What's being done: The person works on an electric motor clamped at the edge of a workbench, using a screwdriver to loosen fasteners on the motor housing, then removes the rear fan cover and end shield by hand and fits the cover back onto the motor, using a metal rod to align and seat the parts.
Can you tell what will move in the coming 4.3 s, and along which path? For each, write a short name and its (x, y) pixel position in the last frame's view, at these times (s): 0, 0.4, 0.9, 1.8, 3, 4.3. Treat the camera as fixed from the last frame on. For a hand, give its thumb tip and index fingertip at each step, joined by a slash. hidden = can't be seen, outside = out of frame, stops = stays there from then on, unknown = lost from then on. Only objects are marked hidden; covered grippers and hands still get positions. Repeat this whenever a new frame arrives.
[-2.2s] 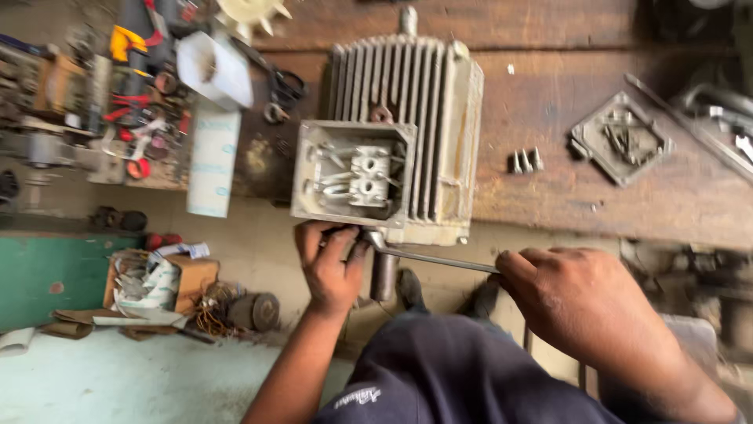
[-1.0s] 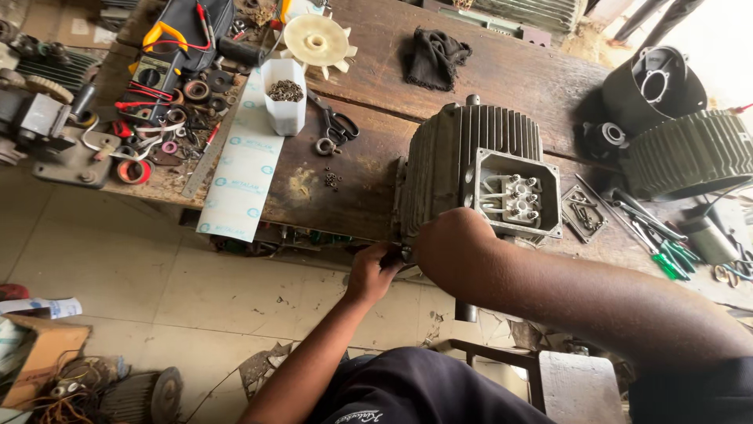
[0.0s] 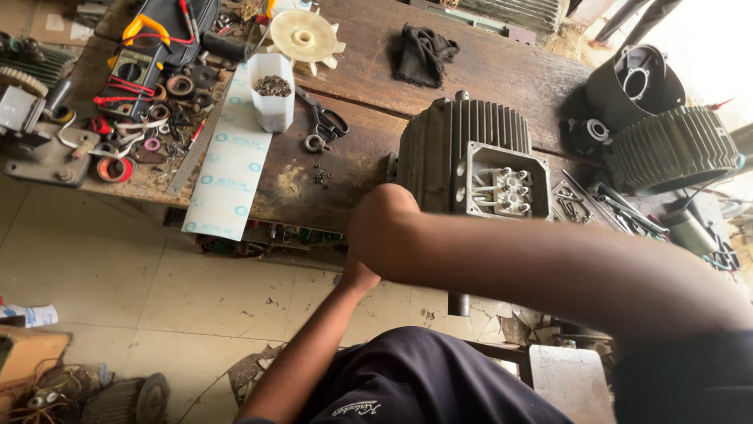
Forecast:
grey finned electric motor: (468, 171) (468, 171) (468, 171) (468, 171) (468, 171) (426, 178)
long steel ring spanner: hidden hidden hidden (450, 257) (456, 262) (556, 200)
left hand: (399, 244)/(388, 216) (392, 252)/(389, 244) (368, 253)/(364, 245) (383, 257)/(375, 251) (354, 255)/(353, 252) (410, 286)/(397, 290)
right hand: (389, 244)/(381, 232) (369, 264)/(367, 255) (333, 294)/(353, 269) (490, 286)/(493, 274) (455, 270)/(461, 272) (498, 247)/(508, 232)

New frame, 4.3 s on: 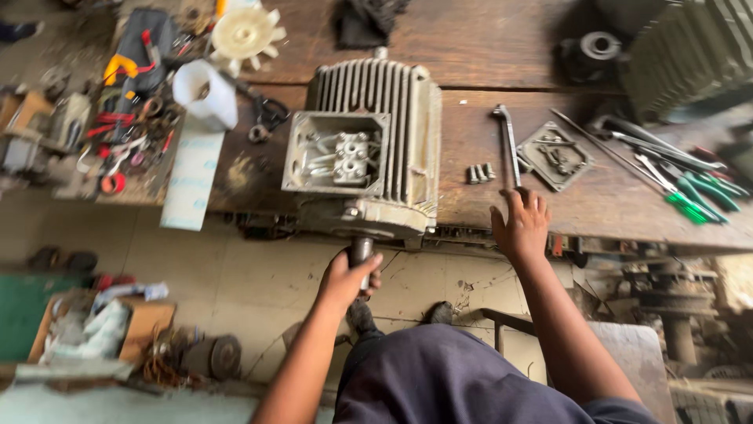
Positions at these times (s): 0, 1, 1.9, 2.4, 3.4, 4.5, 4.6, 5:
grey finned electric motor: (371, 147) (358, 151) (376, 150) (386, 150) (408, 96) (377, 119) (381, 127) (392, 152)
left hand: (379, 259)/(371, 263) (366, 265)/(342, 257) (383, 261)/(360, 256) (374, 260)/(394, 258) (300, 90)/(302, 107) (332, 101)/(286, 96) (331, 104)/(306, 82) (333, 115)/(326, 81)
right hand: (494, 209)/(504, 191) (442, 159)/(452, 150) (416, 67)/(421, 68) (437, 55)/(438, 55) (491, 88)/(499, 91) (441, 188)/(463, 178) (425, 219)/(447, 207) (390, 273)/(412, 255)

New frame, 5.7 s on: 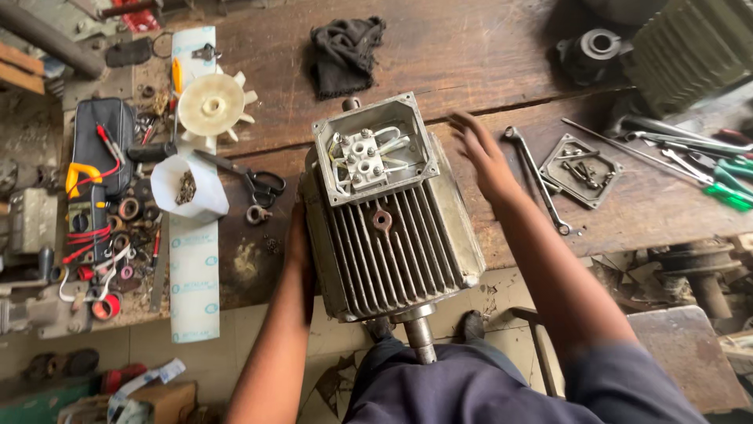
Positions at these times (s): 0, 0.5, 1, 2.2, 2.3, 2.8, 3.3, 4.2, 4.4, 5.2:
grey finned electric motor: (388, 218) (370, 206) (393, 222) (411, 210) stops
round motor end shield with black inside: outside outside outside outside outside outside outside outside outside (609, 153)
left hand: (297, 202)/(321, 195) (288, 171)/(311, 166) (307, 178)/(322, 167) (391, 309)/(377, 287) (444, 324)/(429, 294) (647, 63)/(626, 30) outside outside outside (586, 120)/(557, 100)
right hand: (464, 132)/(455, 112) (411, 124)/(406, 109) (462, 274)/(471, 219) (480, 257)/(484, 213) (480, 260)/(483, 217) (592, 34)/(599, 11) outside outside outside (676, 81)/(643, 70)

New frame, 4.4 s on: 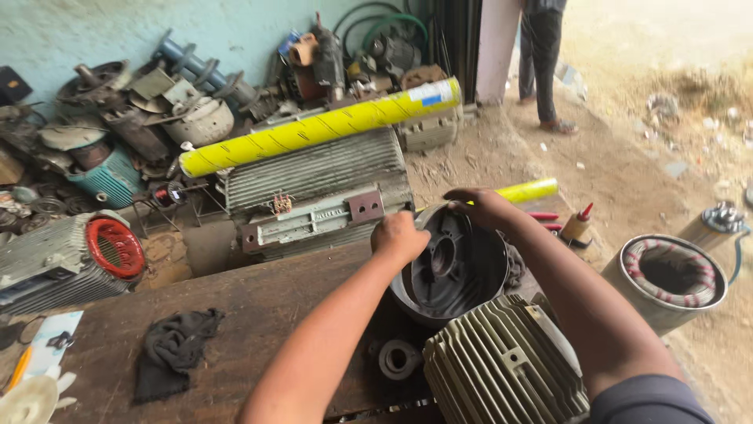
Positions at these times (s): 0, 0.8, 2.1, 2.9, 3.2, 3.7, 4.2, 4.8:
round motor end shield with black inside: (441, 256) outside outside outside outside outside outside outside
left hand: (422, 234)/(409, 228) outside outside outside outside outside outside outside
right hand: (445, 205)/(440, 193) outside/(405, 419) outside outside outside outside outside outside

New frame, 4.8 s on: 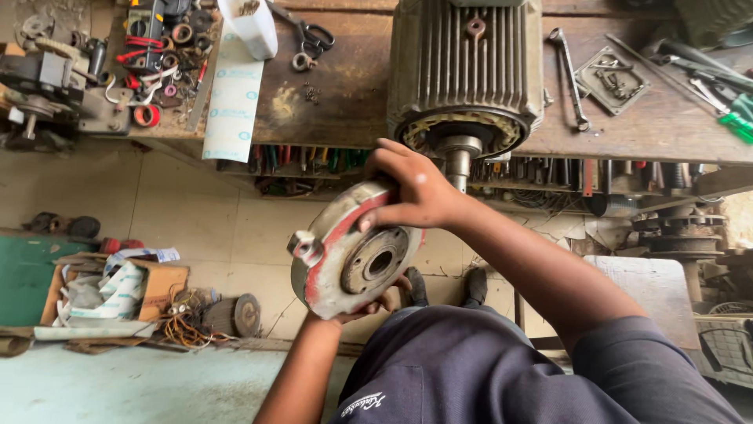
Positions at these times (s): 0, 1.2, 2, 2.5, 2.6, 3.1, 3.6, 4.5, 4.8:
round motor end shield with black inside: (359, 253) (421, 257) (443, 270) (447, 260) (449, 255) (452, 238) (459, 226) (462, 198) (462, 194)
left hand: (346, 229)/(395, 245) (367, 276)/(358, 251) (396, 283)/(389, 260) (406, 284)/(412, 238) (411, 275)/(421, 237) (391, 259)/(410, 237) (394, 234)/(419, 220) (398, 202)/(425, 194) (398, 201)/(423, 191)
right hand: (365, 229)/(371, 173) (479, 265)/(484, 229) (496, 293)/(500, 269) (501, 290)/(506, 266) (500, 283)/(506, 259) (513, 253)/(515, 229) (512, 245)/(512, 215) (509, 215)/(521, 183) (508, 207)/(521, 177)

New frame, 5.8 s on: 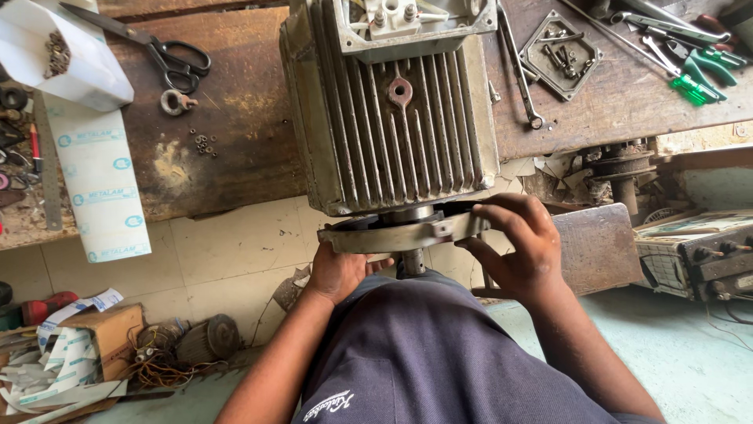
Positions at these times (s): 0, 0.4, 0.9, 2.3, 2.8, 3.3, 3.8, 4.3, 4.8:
round motor end shield with black inside: (404, 231) (408, 242) (393, 231) (414, 235) (425, 242) (430, 253) (430, 255) (446, 261) (419, 236)
thin metal rod: hidden hidden hidden (440, 268) (448, 273) (456, 280) (471, 290) (507, 267) (540, 245)
left hand: (343, 227)/(372, 221) (348, 229)/(379, 227) (286, 226)/(312, 221) (366, 260)/(359, 225) (371, 280)/(379, 233) (372, 298)/(382, 241) (377, 284)/(394, 251) (375, 277)/(398, 255) (374, 261)/(387, 234)
right hand: (465, 239)/(479, 205) (472, 250)/(486, 217) (543, 124)/(555, 126) (452, 285)/(455, 267) (448, 286)/(453, 274) (455, 290)/(463, 277) (466, 298)/(475, 285) (465, 291)/(472, 275) (544, 254)/(544, 248)

